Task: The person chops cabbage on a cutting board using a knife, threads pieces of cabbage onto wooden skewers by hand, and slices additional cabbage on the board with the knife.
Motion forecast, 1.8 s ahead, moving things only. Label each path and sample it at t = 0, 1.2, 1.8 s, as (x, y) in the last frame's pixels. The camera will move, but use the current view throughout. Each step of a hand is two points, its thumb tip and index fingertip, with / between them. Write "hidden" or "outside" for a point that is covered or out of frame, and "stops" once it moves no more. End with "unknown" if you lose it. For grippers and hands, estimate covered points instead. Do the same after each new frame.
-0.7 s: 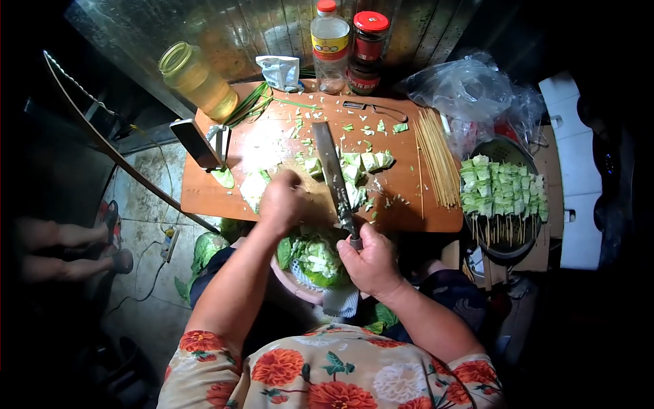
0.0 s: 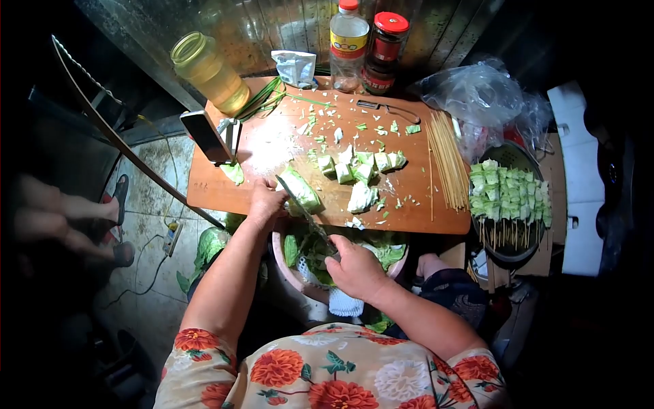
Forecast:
cleaver knife: (304, 212) (298, 195) (290, 191)
left hand: (291, 191)/(275, 186) (293, 190)/(279, 186) (266, 179)/(257, 176)
right hand: (328, 260)/(333, 238) (324, 236)/(325, 226) (316, 229)/(316, 214)

